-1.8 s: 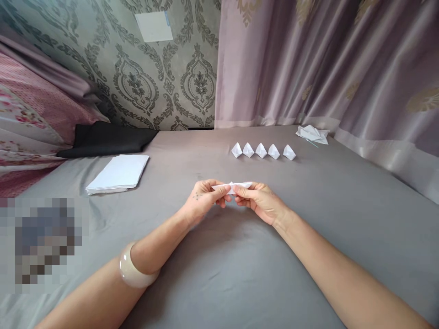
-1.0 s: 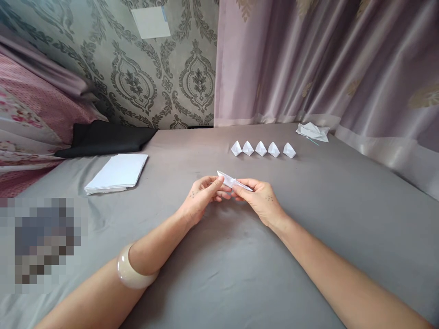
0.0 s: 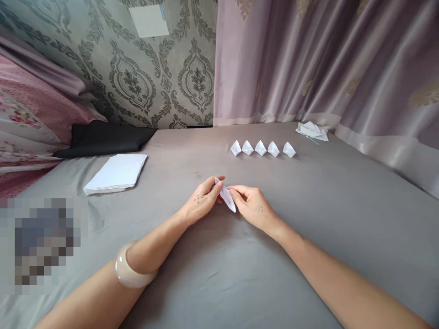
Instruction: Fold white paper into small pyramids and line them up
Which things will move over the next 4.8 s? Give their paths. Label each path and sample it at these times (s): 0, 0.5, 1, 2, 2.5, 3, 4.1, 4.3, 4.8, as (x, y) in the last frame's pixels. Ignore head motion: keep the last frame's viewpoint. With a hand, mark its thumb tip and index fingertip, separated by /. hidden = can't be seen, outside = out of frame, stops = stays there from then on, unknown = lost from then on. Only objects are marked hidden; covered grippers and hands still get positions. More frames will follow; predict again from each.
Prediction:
small folded white paper pyramid: (227, 196) (228, 197) (230, 205) (232, 202) (228, 197) (225, 197) (220, 194) (220, 183) (223, 147)
left hand: (225, 181)/(227, 179) (225, 194)/(228, 181) (228, 193)/(230, 197) (226, 209)/(234, 214) (224, 206)/(231, 208) (211, 196)/(224, 196) (210, 195)/(221, 196) (210, 188)/(219, 178) (205, 183)/(209, 172)
right hand: (230, 191)/(222, 193) (231, 195)/(224, 195) (231, 194)/(230, 203) (231, 198)/(233, 200) (237, 200)/(234, 200) (234, 208)/(228, 210) (227, 202)/(224, 207) (226, 191)/(224, 195) (225, 154)/(224, 157)

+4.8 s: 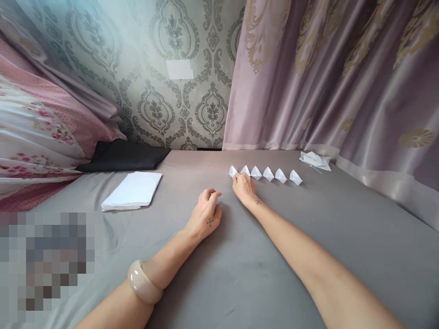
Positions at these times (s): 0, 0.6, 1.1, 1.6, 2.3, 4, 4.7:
white paper sheet: (134, 189) (134, 189) (134, 189) (134, 189) (144, 186) hidden (246, 214)
left hand: (218, 207)/(223, 195) (217, 206)/(221, 198) (205, 209)/(208, 206) (131, 196)/(133, 193) (145, 196)/(137, 189) unknown
right hand: (236, 178)/(234, 180) (239, 215)/(235, 212) (243, 230)/(236, 233) (244, 231)/(237, 234) (242, 229)/(235, 229) (243, 230)/(235, 229) (254, 229)/(240, 226)

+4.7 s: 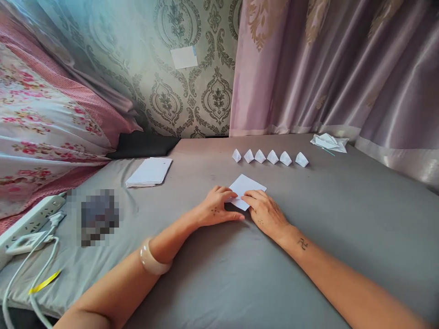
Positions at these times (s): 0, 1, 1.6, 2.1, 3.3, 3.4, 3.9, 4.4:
left hand: (244, 217)/(241, 199) (232, 196)/(227, 203) (235, 200)/(238, 197) (234, 198)/(235, 201) (230, 204)/(244, 195) (230, 205)/(244, 196) (229, 204)/(241, 200) (229, 204)/(242, 201)
right hand: (253, 204)/(239, 202) (254, 197)/(256, 207) (254, 197)/(252, 196) (254, 200)/(248, 200) (255, 198)/(241, 197) (254, 200)/(241, 198) (258, 203)/(243, 200) (258, 205)/(244, 203)

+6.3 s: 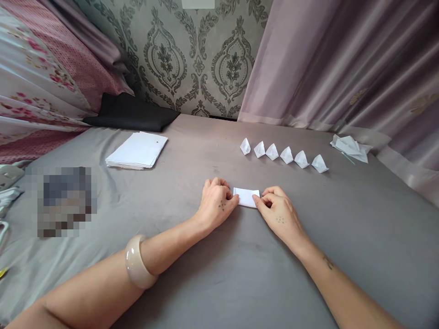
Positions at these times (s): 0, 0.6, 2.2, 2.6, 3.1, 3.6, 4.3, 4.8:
white paper sheet: (246, 197) (247, 198) (246, 201) (247, 200) (247, 197) (248, 193) (239, 190) (239, 188)
left hand: (237, 196)/(233, 205) (237, 197)/(232, 205) (222, 216)/(236, 213) (223, 212)/(235, 214) (236, 203)/(232, 198) (236, 209)/(244, 201) (229, 205)/(232, 198) (234, 201)/(233, 201)
right hand: (255, 196)/(263, 211) (255, 197)/(263, 211) (239, 223)/(237, 205) (251, 219)/(254, 219) (254, 208)/(262, 213) (259, 206)/(255, 191) (256, 206)/(246, 204) (252, 201)/(247, 206)

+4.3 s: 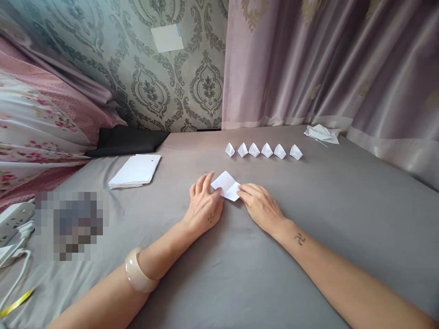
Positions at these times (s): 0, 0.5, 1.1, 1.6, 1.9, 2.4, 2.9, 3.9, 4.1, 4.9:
left hand: (220, 201)/(223, 194) (224, 197)/(224, 198) (223, 193)/(222, 197) (223, 192)/(222, 197) (224, 192)/(221, 197) (222, 192)/(225, 195) (219, 199)/(225, 202) (211, 193)/(216, 193) (218, 200)/(219, 205) (228, 206)/(228, 210)
right hand: (244, 197)/(236, 197) (239, 193)/(236, 199) (239, 189)/(241, 195) (239, 189)/(241, 195) (239, 189)/(241, 194) (238, 189)/(245, 194) (228, 202)/(224, 199) (234, 201)/(232, 196) (236, 198)/(231, 198) (248, 208)/(233, 213)

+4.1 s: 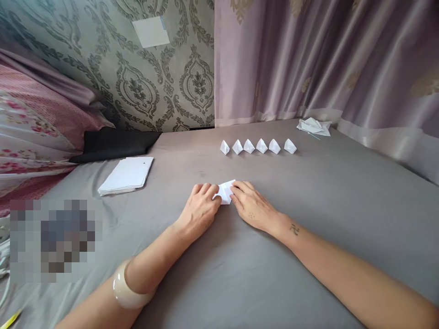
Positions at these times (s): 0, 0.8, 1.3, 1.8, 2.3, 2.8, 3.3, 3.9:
left hand: (215, 200)/(216, 204) (226, 205)/(226, 209) (224, 197)/(222, 203) (225, 196)/(223, 203) (223, 196)/(216, 200) (221, 196)/(214, 201) (217, 191)/(212, 193) (242, 231)/(224, 202)
right hand: (233, 196)/(229, 196) (246, 206)/(231, 211) (251, 206)/(231, 210) (252, 205)/(229, 206) (250, 206)/(230, 209) (247, 205)/(231, 210) (246, 201)/(230, 211) (248, 205)/(228, 208)

